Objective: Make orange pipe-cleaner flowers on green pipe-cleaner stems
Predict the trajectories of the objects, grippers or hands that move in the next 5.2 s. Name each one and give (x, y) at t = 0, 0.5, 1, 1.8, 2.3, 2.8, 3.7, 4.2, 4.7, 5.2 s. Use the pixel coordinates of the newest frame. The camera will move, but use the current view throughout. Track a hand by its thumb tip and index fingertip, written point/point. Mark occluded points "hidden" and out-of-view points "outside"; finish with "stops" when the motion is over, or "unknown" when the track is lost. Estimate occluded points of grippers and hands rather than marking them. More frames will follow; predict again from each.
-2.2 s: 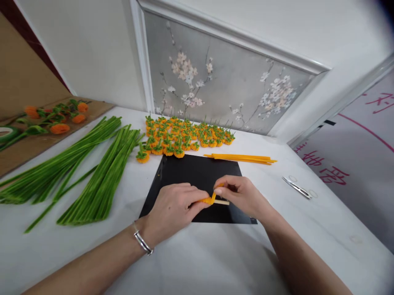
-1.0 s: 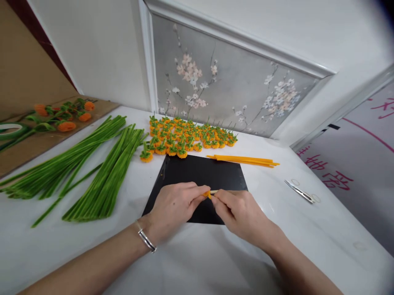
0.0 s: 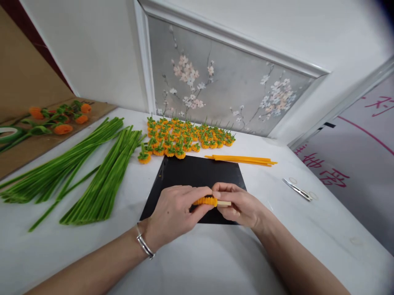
orange pipe-cleaner coil: (206, 201) (205, 187) (210, 192) (211, 196) (203, 191) (199, 191) (202, 193) (201, 191) (204, 192) (207, 187)
wooden stick: (218, 202) (211, 182) (212, 191) (214, 193) (212, 187) (211, 185) (209, 192) (209, 191) (208, 191) (210, 187)
left hand: (209, 203)/(212, 197) (208, 189)/(214, 192) (212, 194)/(205, 211) (212, 194)/(201, 214) (208, 194)/(211, 199) (205, 192)/(208, 192) (200, 197)/(204, 182) (203, 201)/(206, 186) (200, 195)/(205, 193) (198, 190)/(202, 189)
right hand: (213, 194)/(219, 197) (212, 190)/(209, 197) (216, 193)/(208, 191) (214, 200)/(211, 196) (214, 188)/(210, 192) (214, 189)/(215, 171) (215, 191)/(208, 191) (218, 190)/(211, 189) (217, 191)/(212, 188) (221, 187)/(215, 185)

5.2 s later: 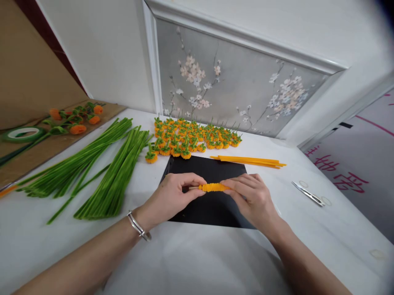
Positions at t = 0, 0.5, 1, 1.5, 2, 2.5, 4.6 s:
orange pipe-cleaner coil: (213, 188) (211, 192) (206, 190) (202, 193) (198, 188) (188, 182) hidden
wooden stick: (215, 188) (218, 190) (220, 190) (219, 195) (222, 186) (229, 165) (227, 168)
left hand: (203, 190)/(207, 189) (205, 197)/(210, 186) (203, 193)/(201, 194) (205, 199)/(212, 189) (201, 190)/(203, 193) (195, 184)/(197, 183) unknown
right hand: (227, 188)/(220, 185) (218, 191)/(216, 183) (220, 188)/(218, 190) (215, 191)/(213, 196) (222, 185)/(220, 188) (245, 168)/(241, 171) (73, 99)/(56, 95)

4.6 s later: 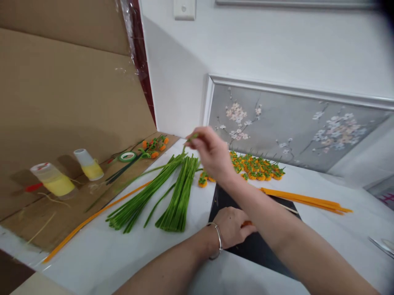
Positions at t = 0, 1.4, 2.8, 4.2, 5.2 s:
orange pipe-cleaner coil: hidden (255, 212) (253, 210) (260, 219) (263, 213)
green pipe-cleaner stem: (163, 166) (317, 228) (308, 228) (304, 232) (297, 222)
right hand: (195, 140)/(189, 139) (294, 218)/(282, 211) (287, 218)/(277, 218) (285, 222)/(274, 218) (294, 220)/(285, 218)

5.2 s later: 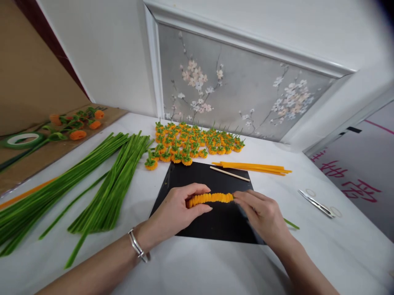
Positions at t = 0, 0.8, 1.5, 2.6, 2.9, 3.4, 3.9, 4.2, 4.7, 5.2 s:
orange pipe-cleaner coil: (210, 197) (208, 201) (209, 204) (208, 207) (209, 203) (208, 204) (207, 203) (210, 206) (211, 207) (212, 204)
green pipe-cleaner stem: (240, 201) (237, 204) (232, 203) (228, 207) (228, 204) (230, 204) (229, 204) (231, 206) (227, 206) (236, 200)
left hand: (210, 208)/(211, 194) (209, 203)/(211, 200) (212, 212)/(215, 201) (210, 212)/(214, 203) (207, 203)/(211, 207) (206, 205)/(213, 204) (204, 204)/(211, 202) (207, 210)/(217, 200) (210, 217)/(219, 200) (211, 219)/(217, 208)
right hand: (238, 199)/(231, 198) (236, 205)/(230, 193) (236, 202)/(228, 204) (232, 208)/(222, 207) (233, 207)/(225, 200) (236, 207)/(228, 201) (237, 206)/(228, 206) (242, 206)/(228, 205) (238, 206)/(224, 206) (245, 199)/(233, 200)

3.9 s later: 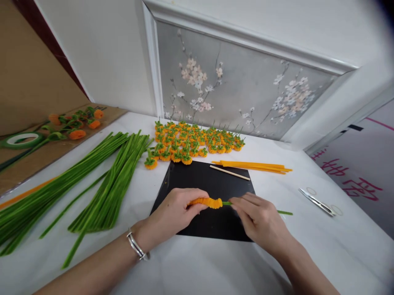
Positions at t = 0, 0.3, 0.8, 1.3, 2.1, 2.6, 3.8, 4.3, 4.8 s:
orange pipe-cleaner coil: (207, 202) (210, 205) (211, 206) (212, 203) (210, 211) (212, 206) (210, 204) stops
left hand: (203, 203)/(211, 201) (207, 209)/(217, 199) (210, 216)/(219, 199) (210, 218)/(217, 207) (212, 224)/(223, 203) (212, 212)/(218, 215) (209, 208)/(214, 209) (208, 208)/(212, 214) (212, 209)/(221, 209)
right hand: (236, 205)/(228, 205) (241, 205)/(228, 204) (238, 205)/(224, 204) (245, 198)/(233, 199) (237, 204)/(230, 209) (243, 207)/(229, 209) (242, 209)/(230, 212) (243, 209)/(230, 213) (235, 211)/(225, 204)

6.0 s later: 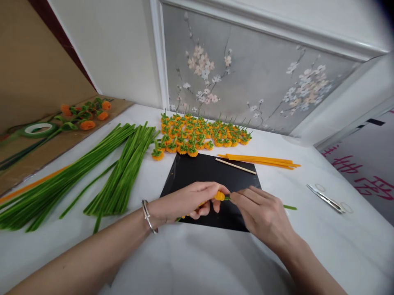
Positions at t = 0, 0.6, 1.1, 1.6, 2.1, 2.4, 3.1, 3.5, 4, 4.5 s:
orange pipe-cleaner coil: (215, 197) (206, 208) (206, 210) (205, 200) (199, 193) (201, 192) (202, 190) (208, 187) stops
green pipe-cleaner stem: (228, 197) (229, 196) (227, 201) (227, 192) (210, 163) (211, 160) (219, 152) (234, 151) (211, 127) (152, 126)
left hand: (222, 185)/(230, 196) (227, 192)/(225, 209) (230, 196)/(222, 211) (222, 183)/(220, 198) (205, 168)/(211, 177) (205, 170)/(211, 176) (202, 171)/(211, 177) (198, 168)/(220, 178) (211, 176)/(216, 182) (203, 170)/(214, 176)
right hand: (241, 198)/(231, 201) (242, 197)/(232, 199) (238, 198)/(227, 200) (235, 195)/(230, 194) (194, 218)/(196, 239) (194, 215)/(197, 235) (196, 218)/(202, 238) (205, 215)/(212, 235) (207, 219)/(214, 238) (211, 216)/(222, 232)

